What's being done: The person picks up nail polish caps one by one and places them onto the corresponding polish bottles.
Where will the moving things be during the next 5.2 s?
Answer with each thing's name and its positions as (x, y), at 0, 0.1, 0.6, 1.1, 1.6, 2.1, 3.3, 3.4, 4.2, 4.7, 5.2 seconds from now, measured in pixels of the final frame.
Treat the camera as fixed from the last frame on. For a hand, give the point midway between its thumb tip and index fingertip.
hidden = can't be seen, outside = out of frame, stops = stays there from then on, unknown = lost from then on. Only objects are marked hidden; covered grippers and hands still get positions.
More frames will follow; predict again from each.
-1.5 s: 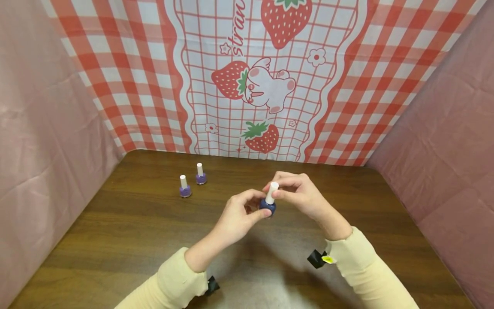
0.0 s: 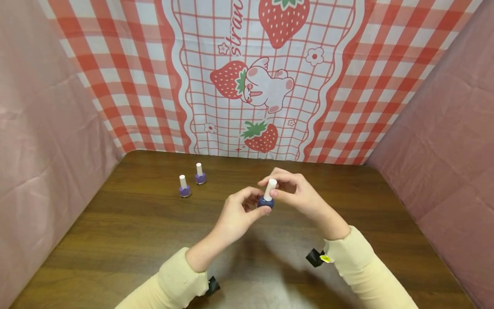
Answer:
dark blue nail polish bottle: (266, 203) (266, 203) (268, 205) (267, 206) (265, 204) (267, 205) (265, 200) (265, 200) (245, 191) (226, 185) (216, 184)
white nail polish cap: (270, 189) (271, 190) (272, 191) (270, 191) (269, 190) (271, 191) (270, 187) (270, 187) (246, 178) (225, 174) (215, 174)
left hand: (273, 202) (273, 202) (275, 202) (274, 203) (273, 202) (274, 203) (273, 198) (273, 198) (252, 188) (233, 183) (222, 182)
right hand: (269, 189) (269, 188) (272, 189) (270, 189) (270, 188) (270, 189) (269, 186) (269, 187) (293, 172) (304, 183) (305, 193)

